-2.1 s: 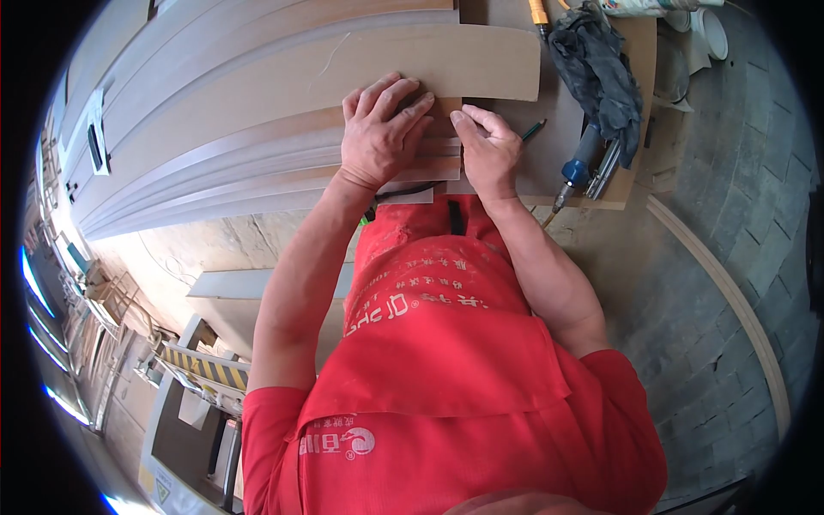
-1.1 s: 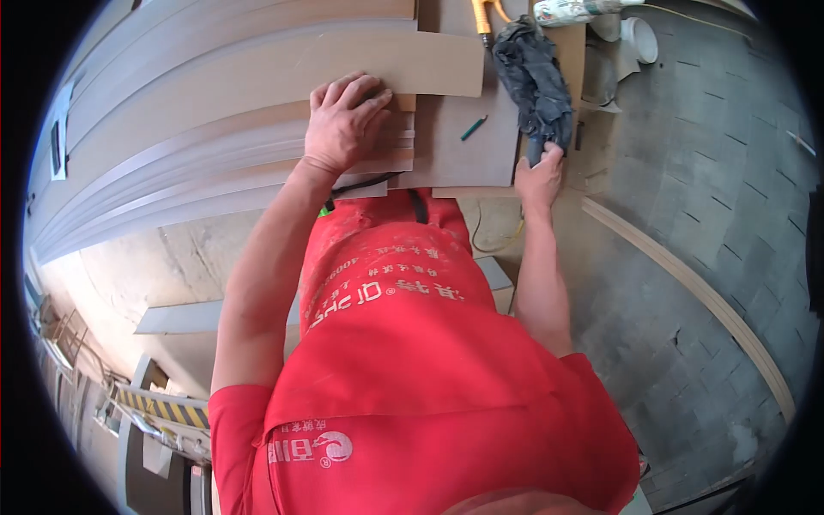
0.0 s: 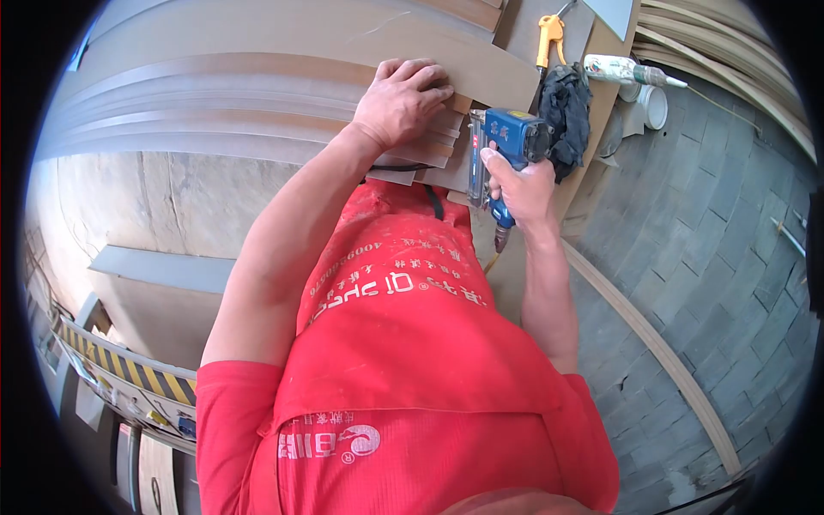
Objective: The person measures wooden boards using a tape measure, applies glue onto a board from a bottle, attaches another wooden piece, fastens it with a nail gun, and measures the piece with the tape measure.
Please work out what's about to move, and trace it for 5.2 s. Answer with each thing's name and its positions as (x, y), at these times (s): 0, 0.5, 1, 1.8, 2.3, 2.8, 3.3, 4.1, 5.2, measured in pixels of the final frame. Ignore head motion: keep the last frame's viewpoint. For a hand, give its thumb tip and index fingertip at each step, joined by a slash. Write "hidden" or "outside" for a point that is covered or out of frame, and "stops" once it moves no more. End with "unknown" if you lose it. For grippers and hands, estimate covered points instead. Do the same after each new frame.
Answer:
blue pneumatic nail gun: (505, 148) (492, 135) (507, 138) (532, 151) (524, 180) stops
green and black tape measure: hidden hidden hidden (348, 171) (415, 202) (425, 197) (447, 143) (456, 129) (455, 129)
left hand: (439, 106)/(448, 91) (439, 106)/(446, 91) (438, 107)/(448, 91) (366, 172)/(347, 147) (438, 207)/(432, 174) (430, 197)/(423, 160) (430, 188)/(437, 152) (442, 182)/(448, 141) (444, 184)/(447, 139)
right hand: (488, 152)/(488, 149) (477, 143)/(479, 143) (490, 144)/(494, 150) (517, 168)/(533, 161) (423, 198)/(429, 188) (529, 85)/(529, 87) (481, 91)/(483, 101) (466, 98)/(474, 110) (463, 99)/(468, 106)

